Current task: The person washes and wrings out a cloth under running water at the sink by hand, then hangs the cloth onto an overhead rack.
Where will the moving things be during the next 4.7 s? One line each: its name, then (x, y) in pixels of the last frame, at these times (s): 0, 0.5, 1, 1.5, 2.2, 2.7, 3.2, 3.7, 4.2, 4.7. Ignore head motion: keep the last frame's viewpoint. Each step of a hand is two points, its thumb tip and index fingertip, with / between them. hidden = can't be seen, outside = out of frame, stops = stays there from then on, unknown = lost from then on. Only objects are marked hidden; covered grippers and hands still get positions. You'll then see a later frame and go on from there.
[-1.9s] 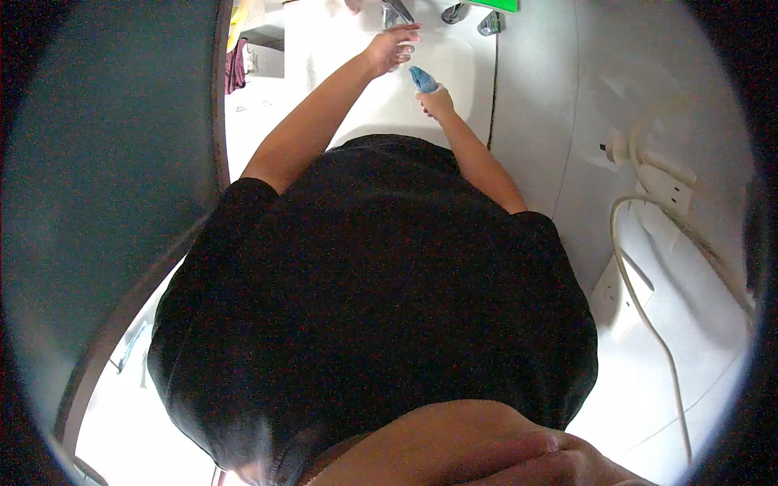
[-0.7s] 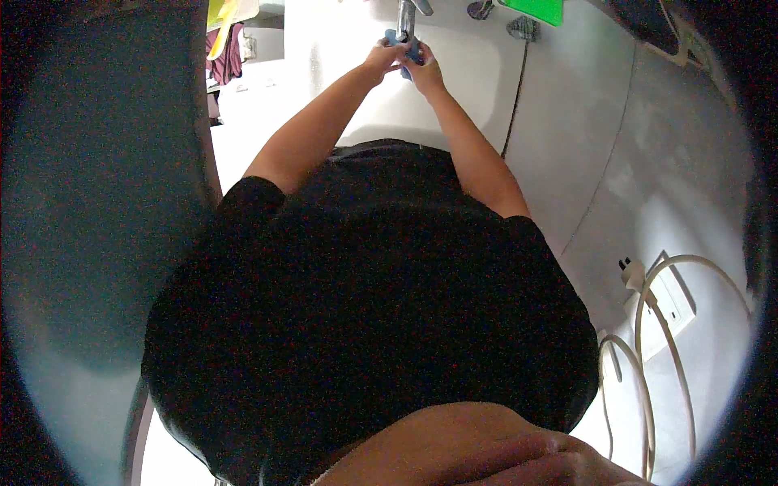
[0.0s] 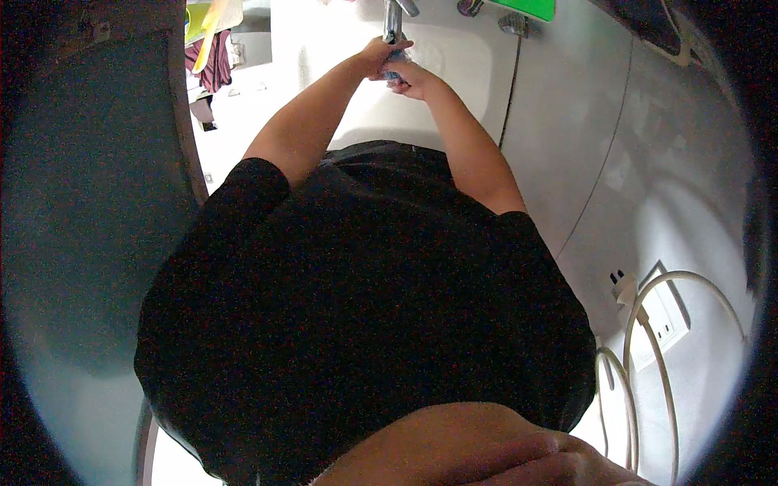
blue cloth: (395, 64) (395, 52) (395, 54) (399, 67) (403, 74) (380, 70) (372, 71) (389, 71) (394, 60) (396, 77)
left hand: (409, 51)/(408, 46) (405, 34)/(389, 33) (391, 49)/(386, 42) (407, 53)/(399, 58) (415, 45)/(417, 54) (390, 44)/(393, 49) (386, 43)/(389, 46) (392, 45)/(399, 49) (388, 47)/(386, 50) (399, 54)/(399, 55)
right hand: (382, 67)/(379, 71) (389, 57)/(404, 37) (405, 46)/(407, 51) (407, 38)/(410, 45) (417, 39)/(414, 48) (394, 44)/(393, 49) (386, 46)/(388, 52) (408, 35)/(409, 44) (400, 63)/(406, 56) (389, 37)/(391, 43)

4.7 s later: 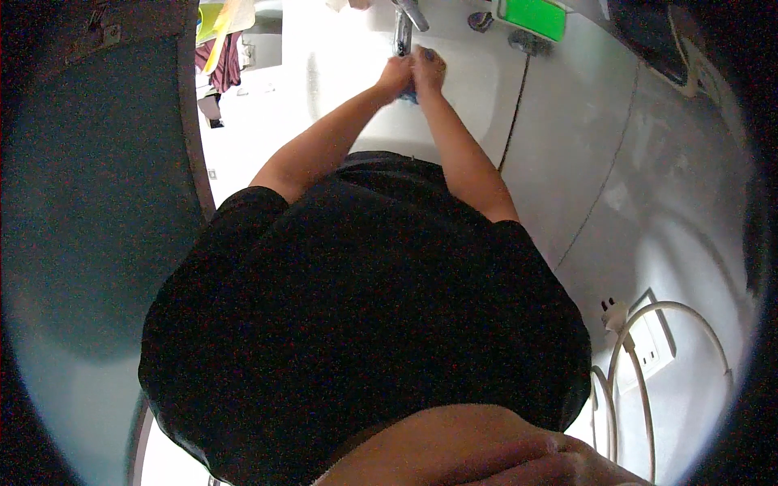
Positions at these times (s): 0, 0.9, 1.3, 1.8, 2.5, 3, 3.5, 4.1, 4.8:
blue cloth: (411, 90) (412, 88) (419, 85) (428, 73) (427, 88) (431, 79) (416, 70) (431, 73) (443, 69)
left hand: (416, 68)/(416, 68) (425, 58)/(426, 66) (433, 59)/(436, 66) (424, 52)/(424, 52) (434, 59)/(433, 65) (426, 60)/(427, 62) (406, 62)/(415, 52) (427, 85)/(427, 70) (434, 84)/(441, 69)
right hand: (409, 50)/(410, 55) (437, 51)/(429, 58) (440, 45)/(435, 57) (451, 56)/(443, 60) (442, 53)/(430, 57) (445, 53)/(441, 59) (414, 80)/(416, 74) (443, 65)/(438, 72) (469, 47)/(451, 45)

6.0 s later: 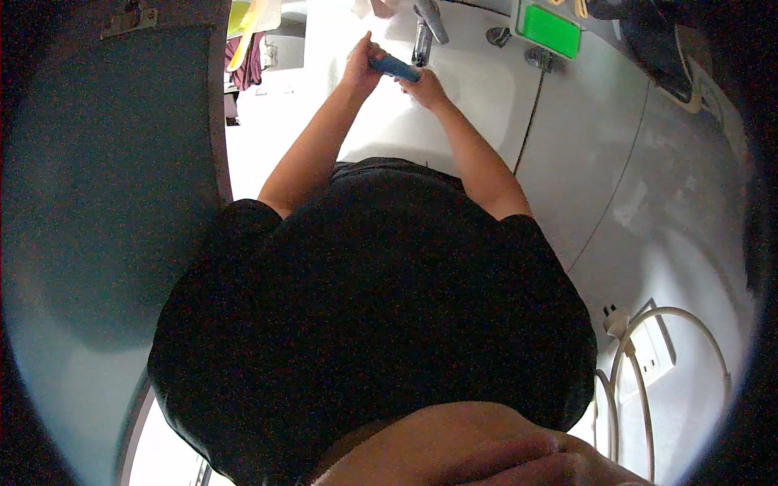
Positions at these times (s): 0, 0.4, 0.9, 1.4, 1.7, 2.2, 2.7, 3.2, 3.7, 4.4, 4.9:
blue cloth: (394, 68) (416, 58) (434, 82) (430, 73) (426, 74) (428, 73) (412, 80) (421, 80) (420, 87) (416, 83) (408, 92)
left hand: (366, 35)/(366, 50) (373, 53)/(375, 56) (426, 86)/(424, 64) (422, 82)/(416, 81) (421, 86)/(414, 83) (429, 85)/(429, 85) (411, 60)/(418, 66) (438, 75)/(431, 74) (420, 66)/(409, 64) (423, 59)/(414, 53) (422, 57)/(425, 56)
right hand: (397, 81)/(399, 82) (434, 61)/(425, 58) (450, 58)/(450, 63) (430, 52)/(433, 56) (453, 44)/(444, 53) (457, 48)/(450, 51) (422, 81)/(427, 66) (416, 91)/(410, 95) (403, 96)/(418, 89) (393, 89)/(400, 94) (407, 91)/(401, 87)

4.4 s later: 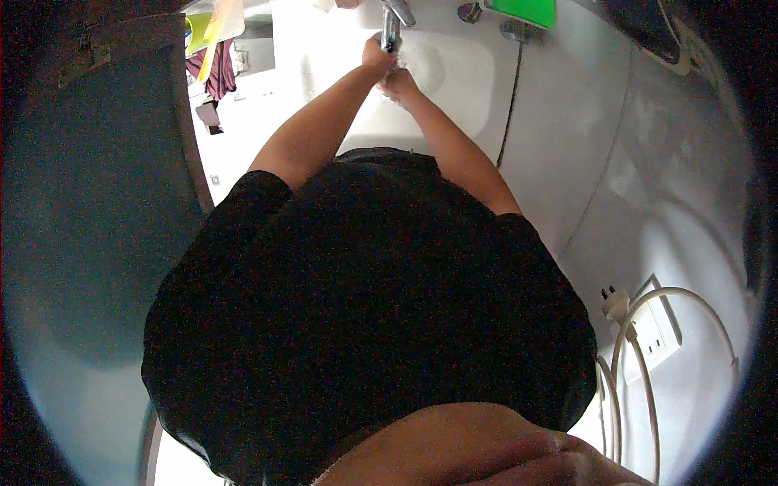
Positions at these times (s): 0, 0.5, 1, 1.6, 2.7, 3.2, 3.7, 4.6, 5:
left hand: (396, 46)/(386, 41) (394, 44)/(397, 42) (399, 47)/(396, 47) (389, 37)/(399, 37) (397, 53)/(379, 39) (375, 54)/(379, 44) (398, 78)/(392, 59) (384, 55)/(382, 37) (386, 43)/(383, 35)
right hand: (369, 79)/(377, 84) (382, 79)/(376, 77) (375, 82)/(380, 88) (391, 72)/(379, 78) (412, 64)/(417, 75) (399, 50)/(406, 56) (406, 46)/(405, 50) (401, 35)/(400, 34) (403, 41)/(408, 33)

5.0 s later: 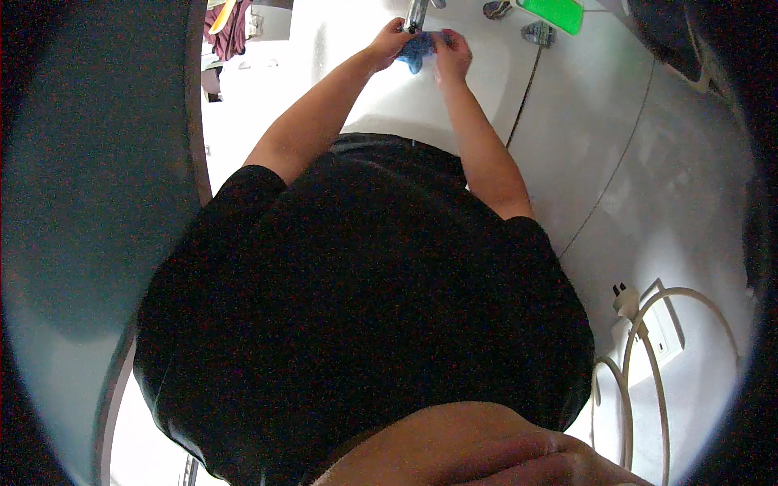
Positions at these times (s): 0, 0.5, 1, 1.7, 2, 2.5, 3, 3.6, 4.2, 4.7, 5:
blue cloth: (417, 50) (421, 57) (453, 56) (405, 58) (386, 40) (409, 61) (412, 53) (410, 70) (412, 62) (406, 71) (412, 60)
left hand: (419, 35)/(417, 27) (424, 43)/(423, 38) (412, 58)/(411, 50) (403, 68)/(410, 49) (362, 37)/(359, 25) (397, 81)/(381, 67) (412, 65)/(409, 63) (414, 50)/(419, 58) (422, 49)/(409, 45) (418, 51)/(421, 45) (427, 49)/(429, 45)
right hand: (435, 35)/(441, 29) (430, 43)/(419, 45) (520, 49)/(508, 57) (381, 75)/(395, 49) (406, 56)/(402, 56) (442, 38)/(428, 40) (423, 31)/(419, 30) (426, 59)/(421, 60) (391, 67)/(396, 67) (410, 63)/(400, 65) (397, 58)/(396, 62)

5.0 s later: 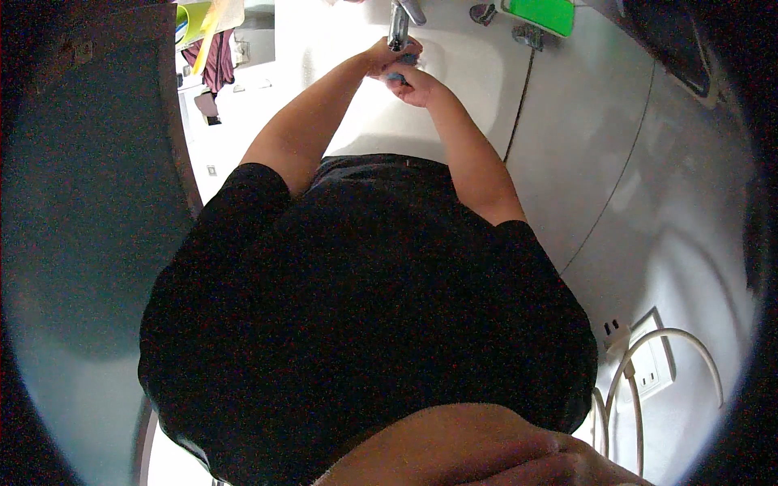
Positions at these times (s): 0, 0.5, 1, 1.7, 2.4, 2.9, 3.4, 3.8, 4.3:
blue cloth: (404, 66) (409, 63) (410, 62) (401, 69) (401, 57) (404, 67) (398, 65) (404, 60) (390, 57)
left hand: (418, 52)/(420, 48) (418, 39)/(410, 37) (424, 49)/(435, 51) (416, 48)/(418, 47) (408, 41)/(393, 34) (411, 51)/(397, 42) (408, 58)/(393, 35) (397, 62)/(389, 44) (396, 38)/(404, 41)
right hand: (388, 65)/(387, 68) (397, 64)/(410, 65) (397, 68)/(393, 72) (393, 65)/(392, 64) (383, 66)/(402, 57) (407, 66)/(414, 61) (409, 64)/(410, 59) (417, 51)/(418, 50) (407, 43)/(405, 45)

